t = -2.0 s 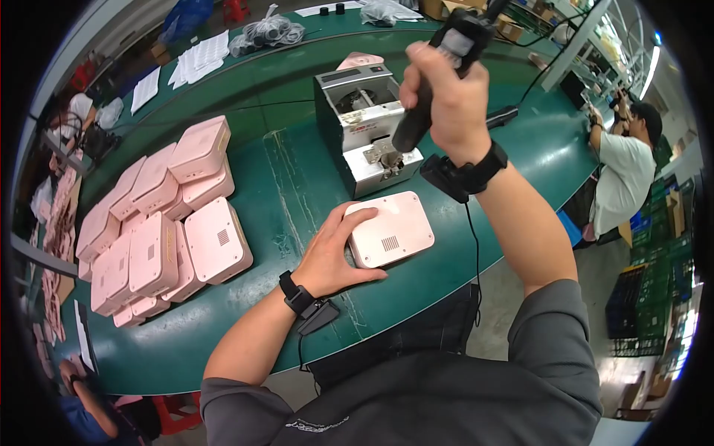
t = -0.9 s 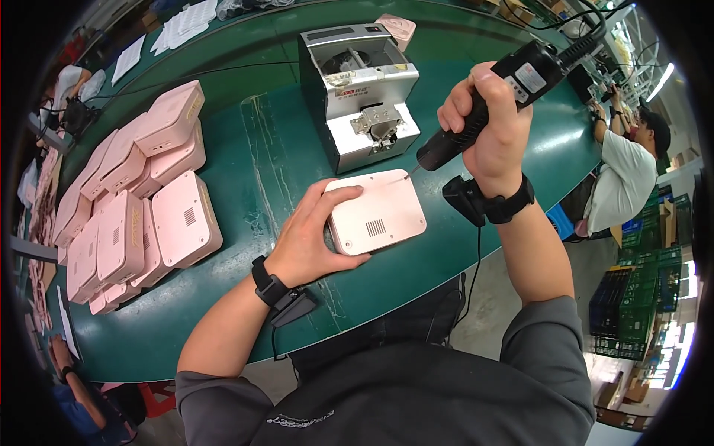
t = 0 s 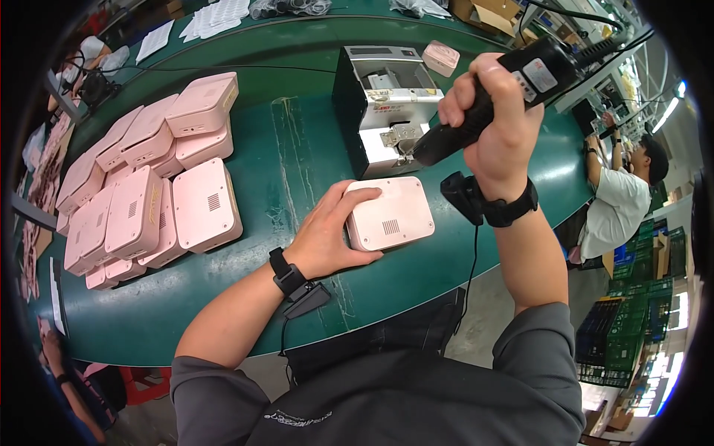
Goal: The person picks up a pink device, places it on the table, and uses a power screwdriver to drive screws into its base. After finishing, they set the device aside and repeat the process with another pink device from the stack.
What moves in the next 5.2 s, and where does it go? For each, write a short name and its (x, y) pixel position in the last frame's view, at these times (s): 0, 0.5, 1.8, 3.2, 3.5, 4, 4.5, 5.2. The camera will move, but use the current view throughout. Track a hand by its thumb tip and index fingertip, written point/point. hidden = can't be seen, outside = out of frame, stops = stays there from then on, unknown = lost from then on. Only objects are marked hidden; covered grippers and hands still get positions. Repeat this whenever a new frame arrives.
black power screwdriver: (495, 103) (490, 93) (478, 80) (453, 95) (481, 77) (520, 144) (509, 160) (484, 84)
right hand: (484, 60)/(469, 70) (485, 50)/(472, 62) (481, 36)/(468, 49) (426, 51)/(416, 68) (468, 32)/(461, 48) (528, 105)/(508, 110) (516, 128)/(501, 137) (482, 39)/(468, 52)

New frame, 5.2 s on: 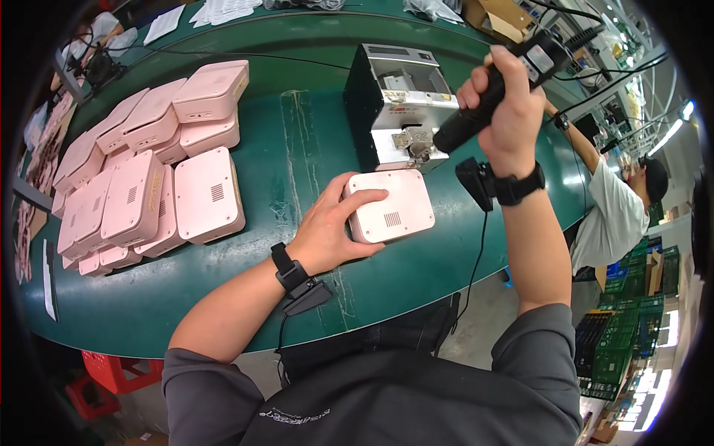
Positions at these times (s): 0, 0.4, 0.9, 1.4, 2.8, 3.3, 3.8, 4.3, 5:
black power screwdriver: (500, 93) (521, 168) (518, 181) (503, 181) (467, 186) (483, 167) (542, 213) (526, 207) (528, 203)
pink plastic device: (389, 205) (383, 210) (386, 205) (383, 203) (372, 212) (403, 242) (410, 277) (444, 48) (444, 48)
left hand: (375, 246)/(385, 194) (376, 246)/(384, 194) (374, 246)/(383, 195) (374, 247)/(383, 196) (378, 247)/(385, 195) (374, 249)/(372, 197) (292, 221)/(315, 241) (302, 134)/(297, 121) (162, 227)/(134, 188)
right hand: (502, 49)/(486, 60) (544, 133)/(511, 131) (545, 153)/(512, 147) (523, 158)/(494, 154) (469, 158)/(443, 151) (482, 127)/(461, 130) (546, 188)/(539, 188) (526, 184)/(521, 184) (535, 179)/(527, 183)

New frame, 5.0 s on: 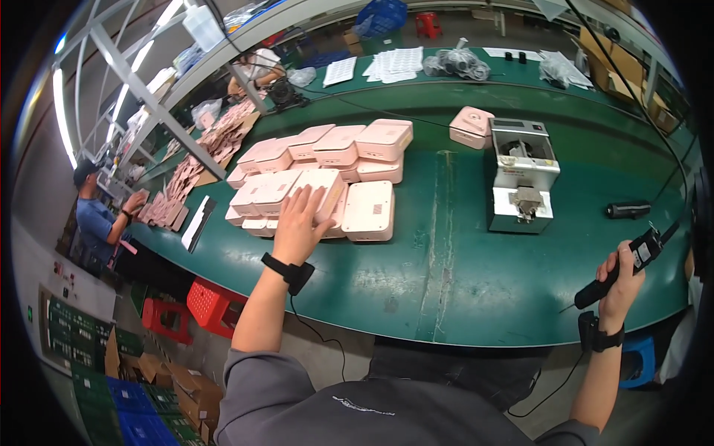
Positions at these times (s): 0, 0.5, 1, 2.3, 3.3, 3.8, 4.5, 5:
black power screwdriver: (618, 270) (624, 279) (621, 271) (589, 196) (575, 165) (560, 169) (571, 152) (535, 165)
pink plastic device: (316, 194) (345, 201) (510, 262) (505, 261) (502, 255) (503, 258) stops
left hand: (328, 221)/(316, 189) (343, 242)/(341, 212) (476, 298)/(506, 260) (478, 291)/(500, 247) (481, 287)/(498, 242) unknown
right hand: (626, 244)/(620, 249) (634, 254)/(628, 258) (624, 243)/(620, 247) (585, 166)/(582, 172) (564, 128)/(561, 139) (548, 142)/(545, 152) (565, 118)/(562, 133) (519, 138)/(516, 142)

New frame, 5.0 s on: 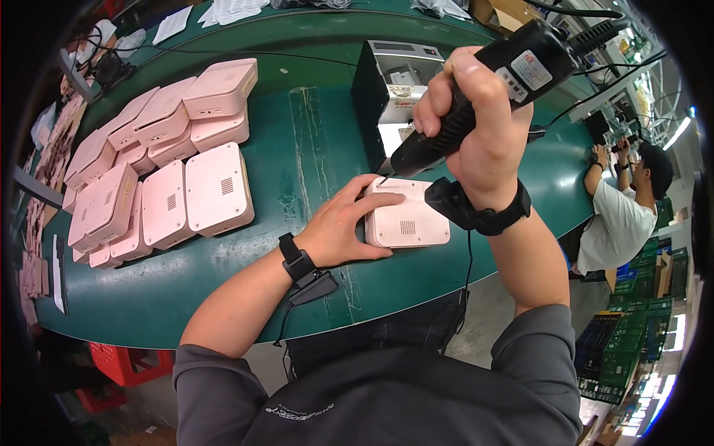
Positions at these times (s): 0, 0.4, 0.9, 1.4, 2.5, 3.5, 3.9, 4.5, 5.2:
black power screwdriver: (482, 100) (463, 108) (454, 119) (516, 86) (526, 163) (522, 158) (509, 176) (502, 83) (477, 168)
pink plastic device: (407, 213) (397, 206) (391, 212) (393, 206) (406, 198) (391, 200) (391, 199) (392, 200) (376, 205)
left hand: (384, 252)/(401, 197) (386, 250)/(402, 197) (387, 249)/(405, 199) (382, 242)/(393, 188) (377, 238)/(386, 185) (378, 237)/(386, 185) (379, 239)/(386, 186) stops
right hand: (462, 62)/(447, 67) (449, 72)/(439, 91) (444, 84)/(435, 102) (508, 42)/(496, 53) (530, 135)/(513, 145) (537, 120)/(506, 115) (514, 152)/(492, 146) (512, 44)/(494, 51) (488, 127)/(450, 126)

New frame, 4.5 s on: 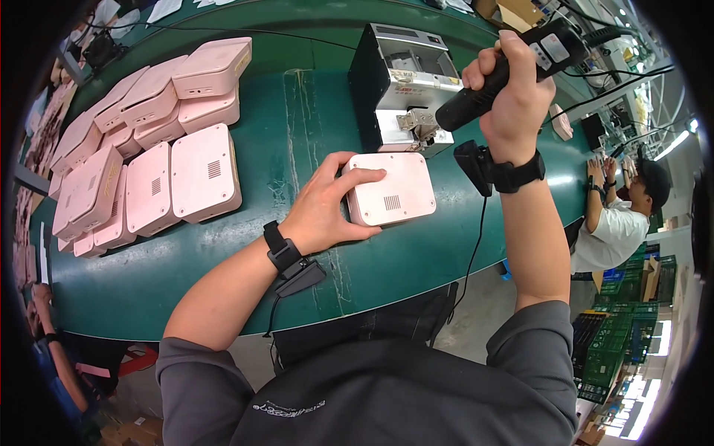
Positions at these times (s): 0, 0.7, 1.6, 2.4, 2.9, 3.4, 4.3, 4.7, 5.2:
black power screwdriver: (509, 76) (487, 159) (622, 184) (524, 174) (529, 187) (525, 172) (541, 90) (532, 107) (523, 130)
pink plastic device: (390, 188) (384, 188) (388, 177) (309, 86) (456, 52) stops
pink plastic device: (205, 173) (205, 173) (205, 173) (205, 173) (205, 173) (295, 209) (399, 204) stops
left hand: (372, 229)/(382, 175) (376, 229)/(383, 173) (343, 184)/(370, 152) (314, 115)/(323, 111) (315, 134)/(305, 94) (302, 249)/(285, 190) (372, 247)/(393, 190) stops
right hand: (523, 38)/(504, 43) (502, 117)/(460, 113) (665, 170)/(647, 150) (531, 146)/(524, 147) (540, 162)/(531, 163) (537, 147)/(528, 150) (547, 49)/(531, 57) (530, 60)/(516, 72) (525, 95)/(513, 100)

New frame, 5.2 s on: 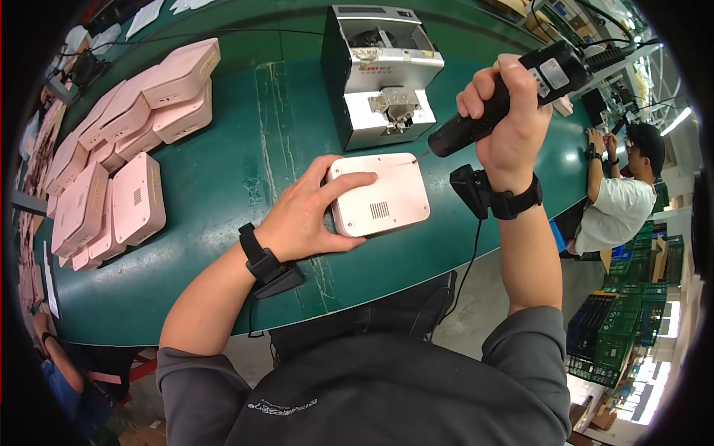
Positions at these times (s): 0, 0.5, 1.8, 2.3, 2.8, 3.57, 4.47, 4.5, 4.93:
black power screwdriver: (508, 100) (508, 71) (472, 72) (487, 51) (415, 72) (500, 50) (515, 136) (516, 137) (507, 123)
pink plastic device: (379, 194) (377, 196) (377, 195) (377, 194) (376, 197) (369, 182) stops
left hand: (355, 240)/(372, 180) (354, 240)/(371, 180) (356, 238)/(372, 179) (356, 237)/(373, 180) (358, 241)/(375, 180) (350, 229)/(364, 169) (348, 227)/(362, 166) stops
right hand: (504, 60)/(492, 68) (496, 25)/(482, 32) (468, 21)/(452, 39) outside/(463, 11) (388, 31)/(373, 46) outside/(478, 4) (525, 99)/(504, 102) (526, 102)/(504, 104) (511, 79)/(488, 85)

